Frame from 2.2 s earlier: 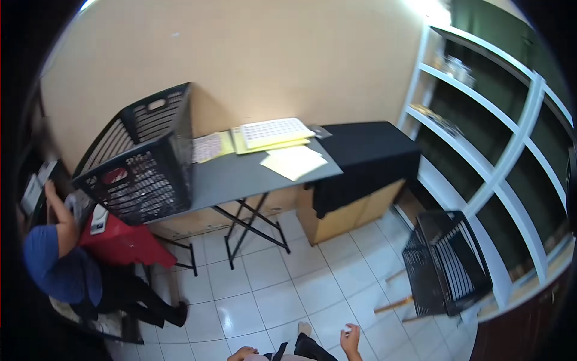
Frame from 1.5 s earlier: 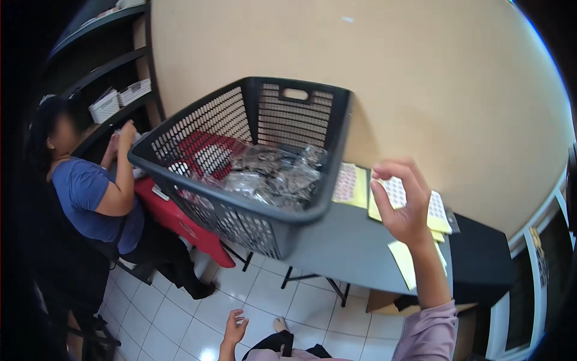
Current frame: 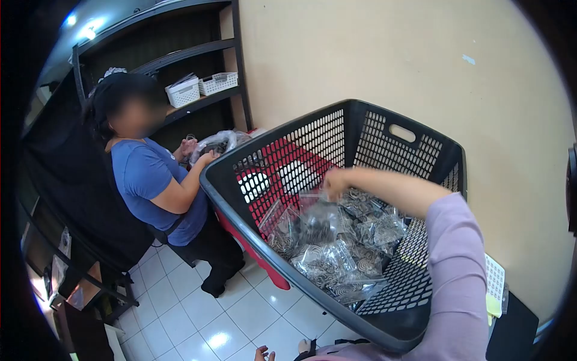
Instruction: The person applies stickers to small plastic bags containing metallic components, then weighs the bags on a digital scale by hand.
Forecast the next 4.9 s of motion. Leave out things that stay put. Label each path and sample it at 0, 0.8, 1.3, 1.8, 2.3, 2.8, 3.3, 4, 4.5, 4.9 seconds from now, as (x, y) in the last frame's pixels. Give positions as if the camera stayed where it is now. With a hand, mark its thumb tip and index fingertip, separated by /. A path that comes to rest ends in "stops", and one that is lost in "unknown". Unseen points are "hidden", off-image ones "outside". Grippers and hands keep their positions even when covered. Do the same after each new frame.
clear zip bag of metal parts: (319, 219) (516, 291) (482, 337) (478, 328) (471, 324) (470, 321) (470, 320) (472, 313) (474, 320) (433, 326)
left hand: (273, 352)/(265, 346) outside (494, 335)/(496, 324) (493, 322)/(497, 311) (487, 317)/(489, 304) (486, 314)/(485, 303) (483, 313)/(482, 303) (482, 308)/(480, 291) (475, 316)/(481, 291) (449, 304)/(450, 293)
right hand: (329, 196)/(331, 200) (533, 267)/(530, 266) (499, 333)/(502, 329) (493, 324)/(495, 322) (488, 318)/(489, 316) (491, 314)/(490, 312) (493, 313)/(489, 310) (496, 310)/(493, 308) (495, 317)/(495, 315) (466, 334)/(470, 325)

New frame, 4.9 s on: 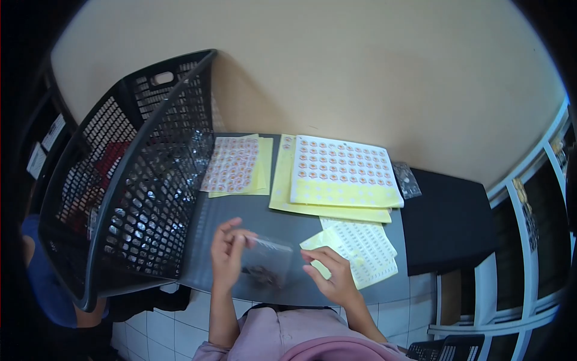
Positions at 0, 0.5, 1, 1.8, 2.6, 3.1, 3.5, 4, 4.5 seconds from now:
clear zip bag of metal parts: (267, 262) (255, 243) (255, 241) (255, 241) (261, 243) (284, 237) (292, 237) stops
small white label: hidden hidden hidden (343, 248) (356, 242) (291, 245) (288, 248) (286, 252) (280, 244)
left hand: (245, 236)/(243, 220) (244, 210)/(238, 200) (319, 254)/(313, 230) (334, 259)/(333, 243) (246, 222)/(240, 214) (271, 246)/(271, 232) (287, 261)/(280, 247) (292, 262)/(286, 246) (282, 262)/(277, 241)
right hand: (306, 267)/(304, 253) (339, 285)/(344, 272) (346, 257)/(350, 242) (347, 249)/(349, 247) (356, 246)/(354, 245) (287, 247)/(291, 245) (283, 254)/(288, 255) (285, 256)/(287, 252) (279, 262)/(280, 247)

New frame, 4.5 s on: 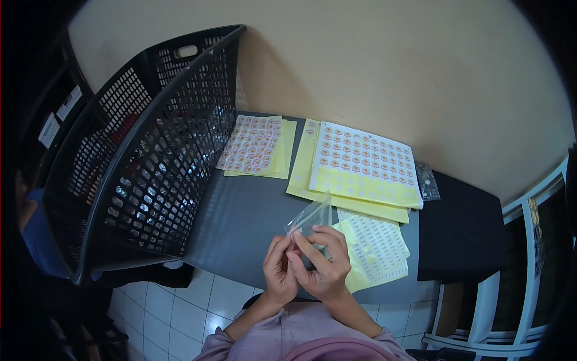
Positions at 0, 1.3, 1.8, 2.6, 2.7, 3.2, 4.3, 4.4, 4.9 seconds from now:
clear zip bag of metal parts: (311, 229) (264, 217) stops
large sheet of round orange stickers: (367, 164) (367, 156) (370, 154) (366, 140) stops
small white label: (294, 232) (242, 214) stops
left hand: (295, 252)/(293, 229) (243, 207)/(224, 199) (331, 169)/(333, 161) (321, 158)/(318, 159) stops
right hand: (292, 252)/(296, 236) (375, 204)/(380, 188) (367, 202)/(376, 186) (374, 157)/(381, 155) (373, 155)/(382, 153) (377, 150)/(383, 150) (380, 156)/(382, 151) stops

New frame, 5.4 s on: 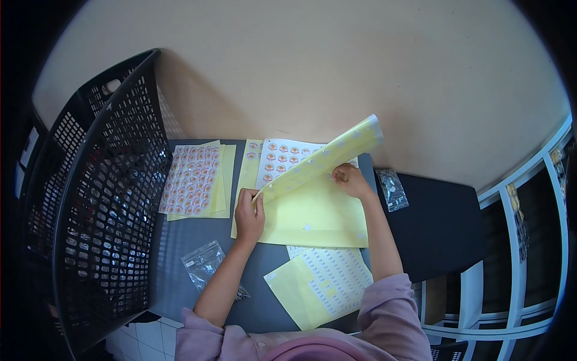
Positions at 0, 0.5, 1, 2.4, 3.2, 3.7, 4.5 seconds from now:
clear zip bag of metal parts: (207, 266) (207, 266) (207, 266) (221, 276) (243, 284) (281, 288) (365, 268)
large sheet of round orange stickers: (316, 161) (325, 178) (319, 188) stops
round orange logo sticker: (340, 176) (362, 240) (329, 255) (227, 279) (249, 286) (281, 294) (358, 276)
small white label: (190, 264) (190, 264) hidden (202, 255) (225, 259) (268, 261) (336, 250)
left hand: (260, 196)/(256, 196) (272, 209)/(275, 200) (224, 268)/(193, 238) (226, 299)/(212, 275) (238, 294)/(235, 280) (275, 293)/(271, 282) (363, 275)/(361, 266)
right hand: (336, 180)/(336, 177) (364, 244)/(366, 241) (334, 265)/(329, 262) (230, 286)/(230, 283) (243, 288)/(270, 255) (280, 304)/(313, 280) (422, 229)/(422, 225)

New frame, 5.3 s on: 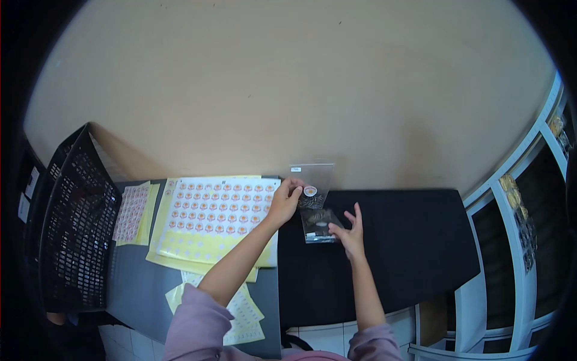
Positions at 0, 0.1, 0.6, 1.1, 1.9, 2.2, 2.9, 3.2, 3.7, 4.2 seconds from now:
clear zip bag of metal spirals with stickers: (321, 226) (322, 227) (327, 198) (314, 188) (313, 190) stops
clear zip bag of metal parts: hidden hidden hidden hidden hidden hidden hidden hidden (54, 283) (78, 278)
left hand: (300, 188)/(301, 185) (304, 182)/(305, 178) (300, 186)/(302, 176) (292, 176)/(296, 171) (300, 183)/(288, 168) (245, 232)/(229, 203) (108, 320)/(113, 322) (105, 320)/(97, 323) (128, 320)/(130, 314) (107, 319)/(117, 322)
right hand: (331, 225)/(355, 204) (333, 222)/(349, 205) (333, 204)/(337, 193) (327, 186)/(325, 184) (315, 202)/(325, 192) (323, 206)/(336, 192) (220, 265)/(220, 264) (78, 236)/(70, 234) (39, 237)/(38, 234) (87, 277)/(93, 266)

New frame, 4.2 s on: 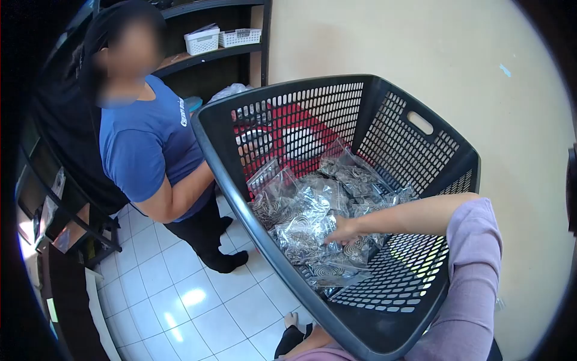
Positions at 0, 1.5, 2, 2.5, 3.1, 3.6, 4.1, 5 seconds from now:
clear zip bag of metal parts: (307, 233) (479, 339) (480, 338) (479, 334) (479, 330) (479, 327) (477, 323) (418, 301)
left hand: (325, 316)/(313, 315) (474, 335)/(480, 315) (480, 334)/(487, 319) (479, 331)/(489, 304) (478, 324)/(483, 296) (477, 321)/(483, 292) (476, 314)/(479, 288) (443, 309)/(449, 306)
right hand: (324, 245)/(338, 239) (486, 328)/(486, 326) (481, 333)/(484, 331) (481, 331)/(484, 329) (484, 327)/(485, 325) (487, 323)/(488, 320) (488, 322)/(487, 319) (455, 335)/(456, 331)

